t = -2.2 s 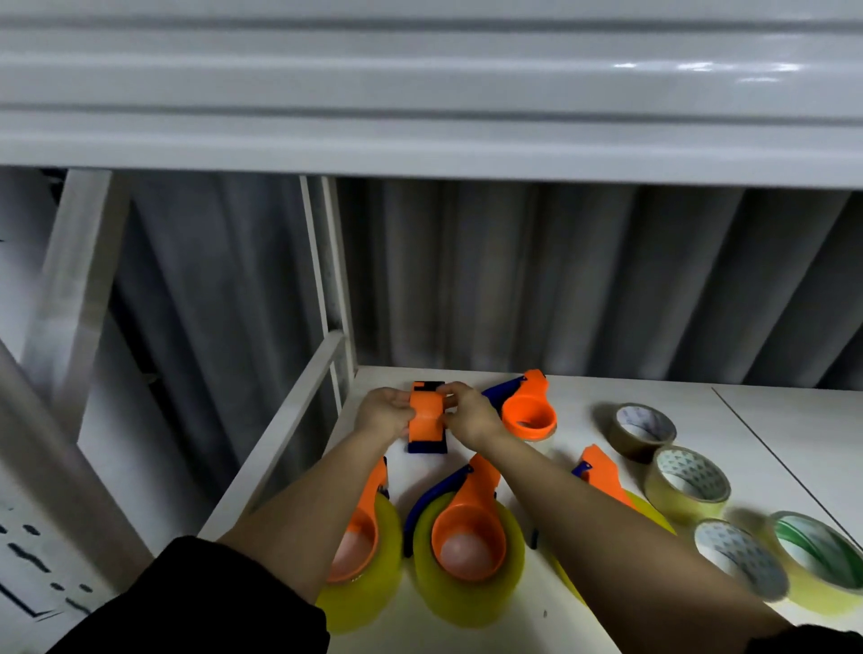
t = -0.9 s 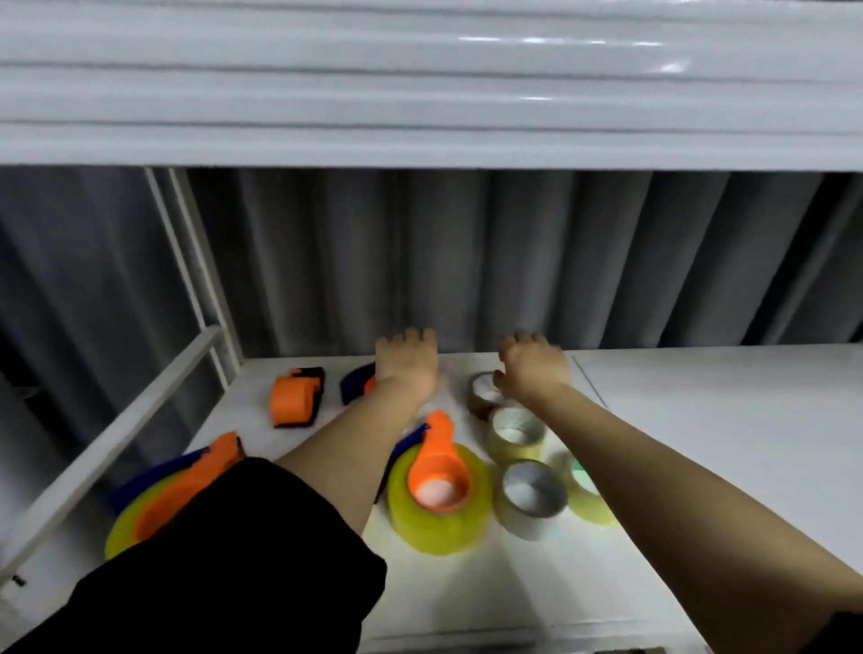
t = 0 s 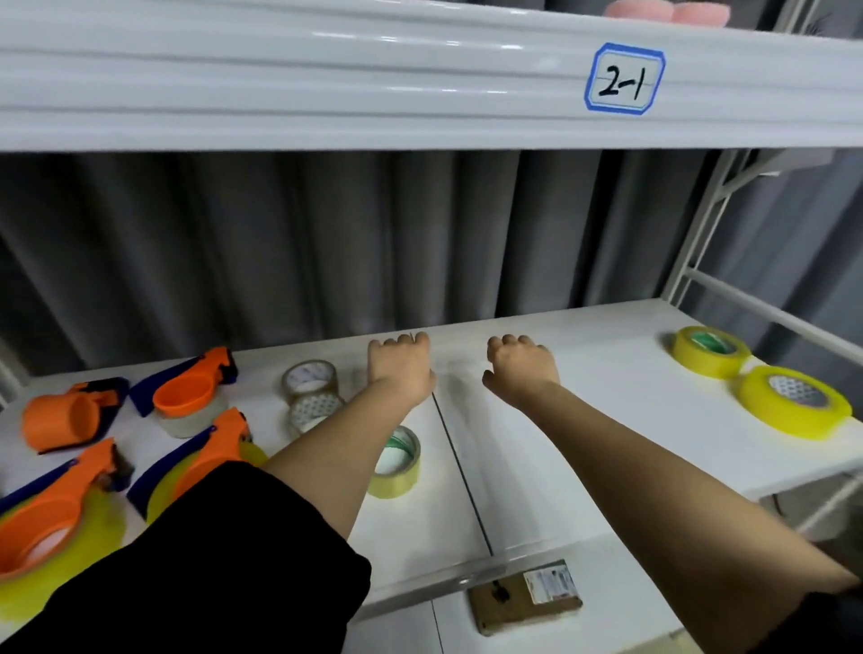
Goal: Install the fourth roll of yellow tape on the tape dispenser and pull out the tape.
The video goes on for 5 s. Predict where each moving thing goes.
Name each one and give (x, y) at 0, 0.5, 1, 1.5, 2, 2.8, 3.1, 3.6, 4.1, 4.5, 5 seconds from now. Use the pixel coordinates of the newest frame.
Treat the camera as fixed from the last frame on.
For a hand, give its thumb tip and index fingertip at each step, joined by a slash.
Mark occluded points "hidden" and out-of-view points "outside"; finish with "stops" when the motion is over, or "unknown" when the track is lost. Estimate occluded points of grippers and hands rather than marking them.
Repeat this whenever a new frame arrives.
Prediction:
large yellow tape roll: (793, 401) (793, 401) (793, 401) (793, 401) (793, 401) (796, 402) (800, 400) (788, 355) (769, 339) (744, 341) (611, 352)
left hand: (426, 361)/(417, 334) (521, 350)/(509, 329) (601, 354)/(585, 341) (638, 364)/(623, 352) (713, 364)/(694, 352) (779, 388)/(735, 377) (779, 388)/(749, 388) (749, 364)/(734, 365) (748, 331)/(741, 340) (719, 328)/(742, 333) (556, 355)/(550, 360)
right hand: (491, 363)/(494, 345) (575, 354)/(576, 340) (647, 349)/(641, 337) (686, 361)/(684, 351) (747, 355)/(737, 342) (798, 396)/(790, 368) (796, 384)/(798, 371) (808, 339)/(773, 346) (767, 318)/(741, 327) (724, 329)/(707, 335) (605, 332)/(595, 338)

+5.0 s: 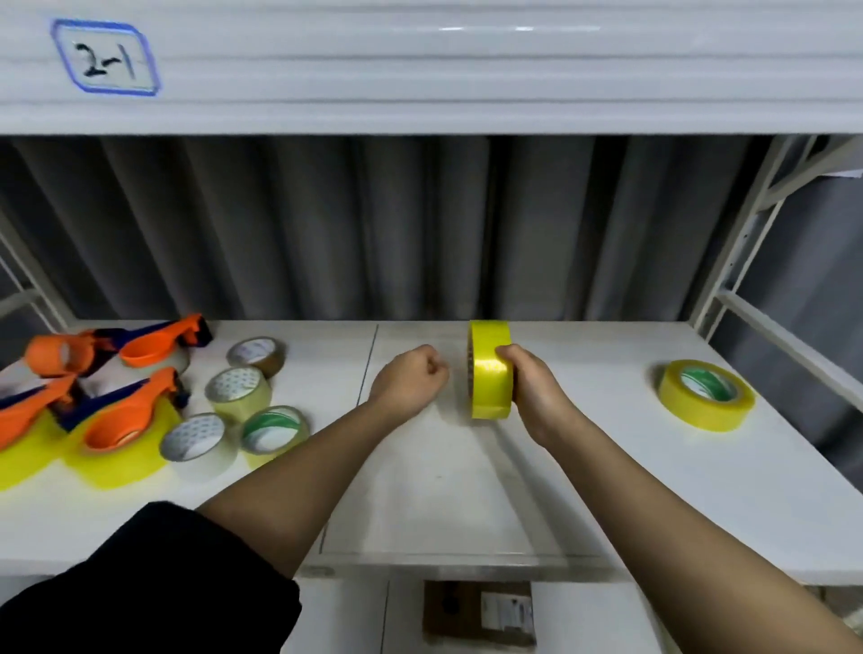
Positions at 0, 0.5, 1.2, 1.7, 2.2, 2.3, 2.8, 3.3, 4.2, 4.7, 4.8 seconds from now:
orange and blue tape dispenser: (67, 353) (67, 353) (67, 353) (67, 353) (67, 353) (68, 353) (48, 336) outside outside outside outside
large yellow tape roll: (489, 369) (391, 363) (59, 334) outside outside outside outside outside outside outside outside
left hand: (440, 364)/(440, 369) (329, 368)/(316, 358) (133, 349)/(125, 345) (42, 335)/(40, 329) (11, 346)/(10, 363) (20, 341)/(28, 358) (8, 310)/(28, 312) outside outside outside outside
right hand: (497, 347)/(488, 353) (410, 342)/(406, 347) (171, 316)/(167, 326) (81, 302)/(83, 311) (31, 307)/(52, 318) (30, 307)/(56, 317) (33, 297)/(70, 309) outside/(36, 308) outside outside outside

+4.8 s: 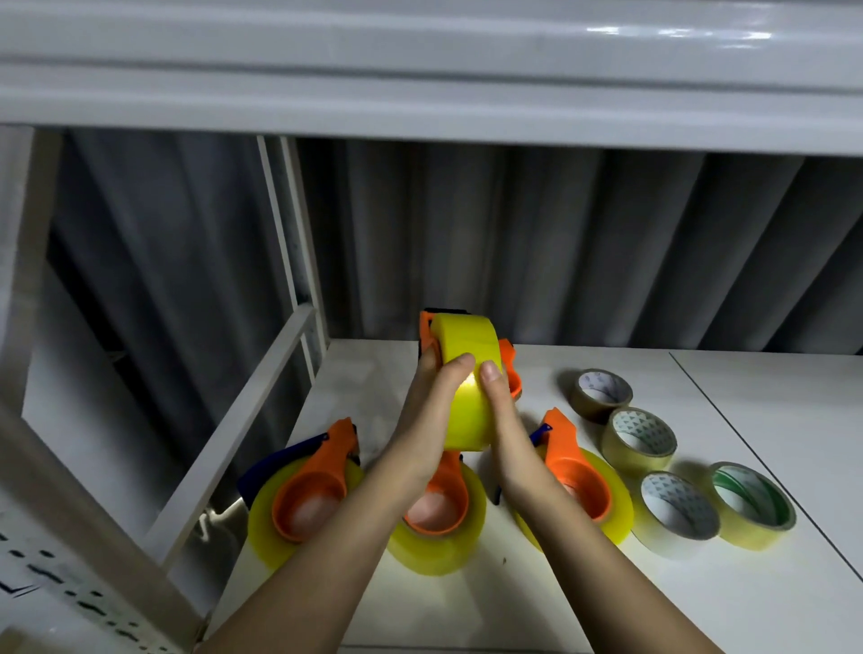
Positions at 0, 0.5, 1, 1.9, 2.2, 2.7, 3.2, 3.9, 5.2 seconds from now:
orange and blue tape dispenser: (429, 332) (476, 369) (473, 335) (461, 346) (473, 364) (477, 380) (470, 381) (455, 390) (485, 382)
large yellow tape roll: (467, 382) (453, 401) (447, 409) (443, 415) (451, 427) (440, 440) (441, 447) (441, 455) (439, 444)
left hand: (491, 347)/(473, 327) (458, 367)/(472, 367) (442, 393)/(463, 394) (463, 381)/(458, 406) (468, 400)/(457, 419) (452, 407)/(454, 431) (458, 415)/(455, 435) (468, 437)/(467, 442) (462, 405)/(438, 428)
right hand: (461, 359)/(455, 345) (477, 376)/(479, 340) (467, 399)/(478, 354) (485, 372)/(488, 377) (509, 348)/(509, 352) (499, 364)/(480, 373) (470, 370)/(495, 362) (474, 379)/(490, 389) (502, 349)/(512, 366)

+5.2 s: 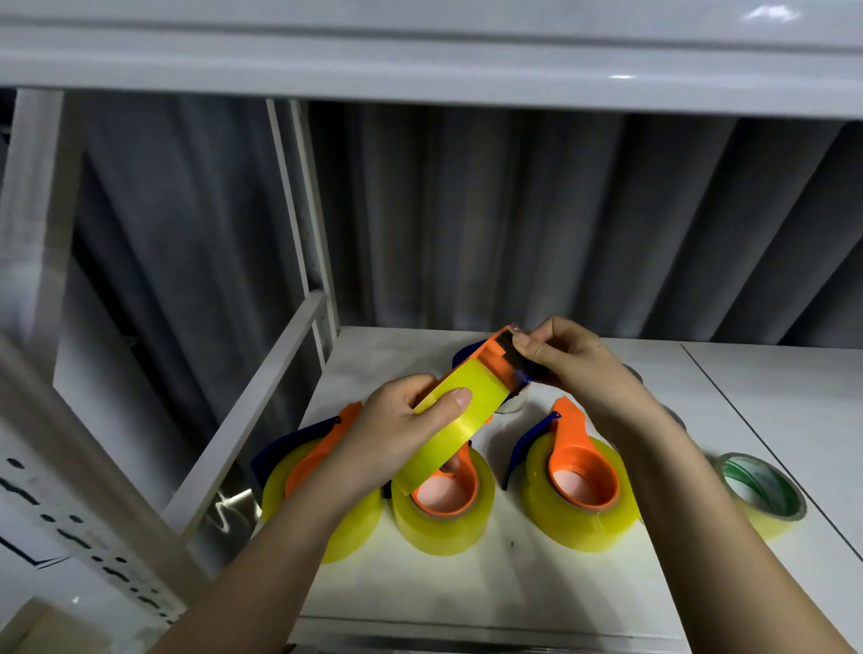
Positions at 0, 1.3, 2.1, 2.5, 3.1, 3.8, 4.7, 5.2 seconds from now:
orange and blue tape dispenser: (496, 367) (490, 370) (485, 371) (486, 366) (493, 385) stops
large yellow tape roll: (450, 425) (438, 445) (449, 422) (450, 419) (452, 435) (448, 432) (452, 441) (450, 445)
left hand: (474, 386)/(449, 410) (468, 406)/(453, 400) (473, 418)/(464, 371) (473, 416)/(473, 374) (474, 425)/(474, 383) (477, 425)/(472, 378) (482, 429)/(489, 386) (476, 426)/(489, 393)
right hand: (513, 334)/(523, 351) (516, 314)/(536, 325) (509, 325)/(527, 331) (522, 325)/(534, 335) (537, 346)/(533, 338) (533, 364)/(500, 372) (513, 331)/(509, 319) (501, 324)/(504, 325)

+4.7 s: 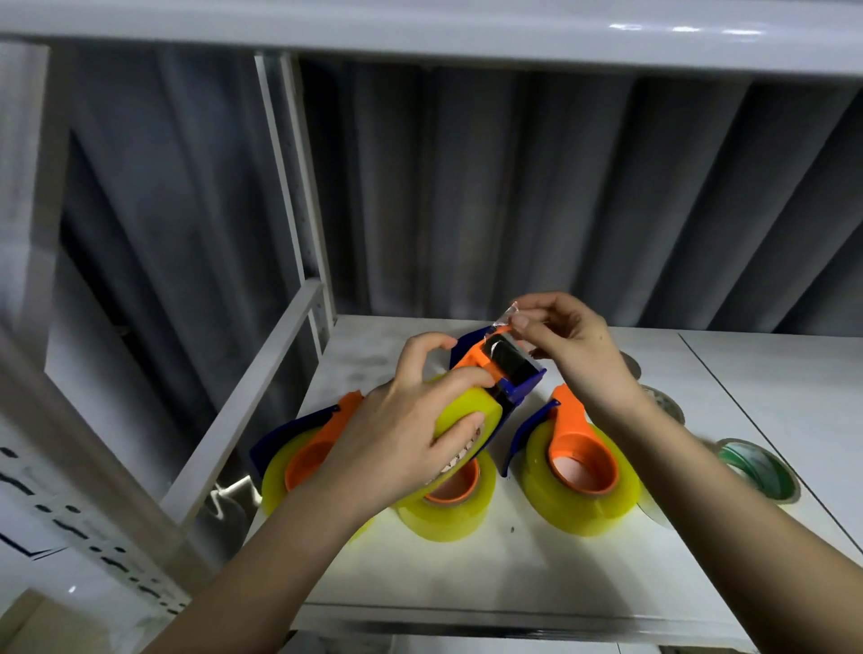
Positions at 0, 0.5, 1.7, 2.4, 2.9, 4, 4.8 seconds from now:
orange and blue tape dispenser: (496, 367) (495, 367) (482, 372) (487, 378) (532, 389) (604, 438) (572, 468)
large yellow tape roll: (456, 427) (454, 432) (442, 434) (446, 427) (487, 451) (555, 505) (534, 537)
left hand: (486, 415)/(494, 372) (481, 412)/(493, 379) (466, 409)/(480, 386) (474, 422)/(484, 397) (527, 422)/(495, 375) (595, 497)/(579, 410) (576, 506)/(558, 469)
right hand: (517, 317)/(513, 305) (504, 310)/(508, 311) (508, 326)/(514, 328) (530, 335)/(540, 354) (571, 323)/(594, 340) (666, 354)/(676, 372) (630, 380)/(634, 413)

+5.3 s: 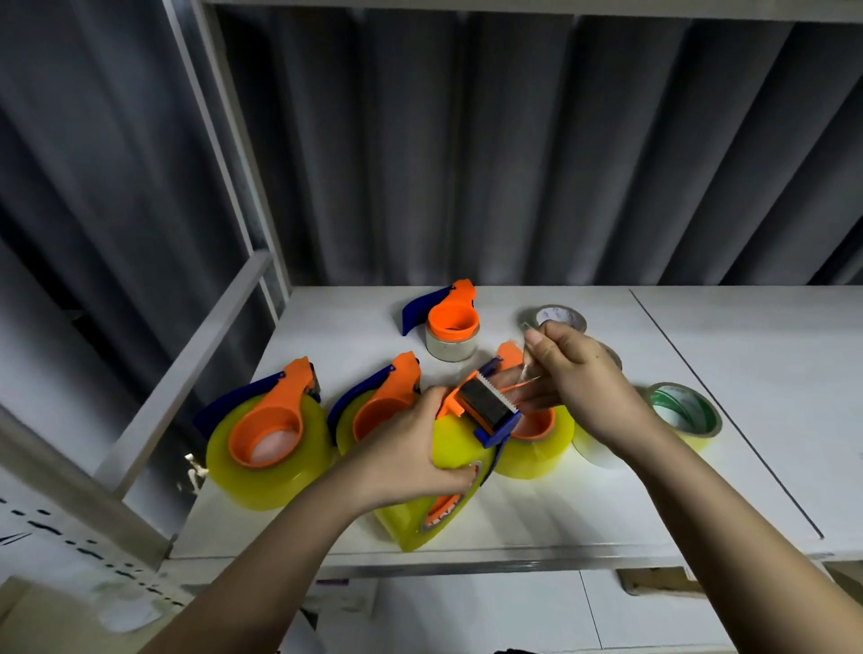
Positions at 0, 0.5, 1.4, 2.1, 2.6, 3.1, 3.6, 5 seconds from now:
orange and blue tape dispenser: (473, 415) (479, 404) (483, 406) stops
left hand: (483, 470)/(472, 391) (493, 460)/(467, 379) (520, 327)/(519, 335) (516, 320)/(507, 329) (519, 322)/(520, 328) (512, 308)/(510, 327) (514, 318)/(514, 326) (513, 328)/(513, 348)
right hand: (526, 331)/(529, 361) (525, 311)/(531, 342) (532, 312)/(503, 348) (529, 305)/(526, 324) (521, 333)/(517, 323) (514, 321)/(517, 311) (518, 313)/(515, 311) (529, 329)/(517, 337)

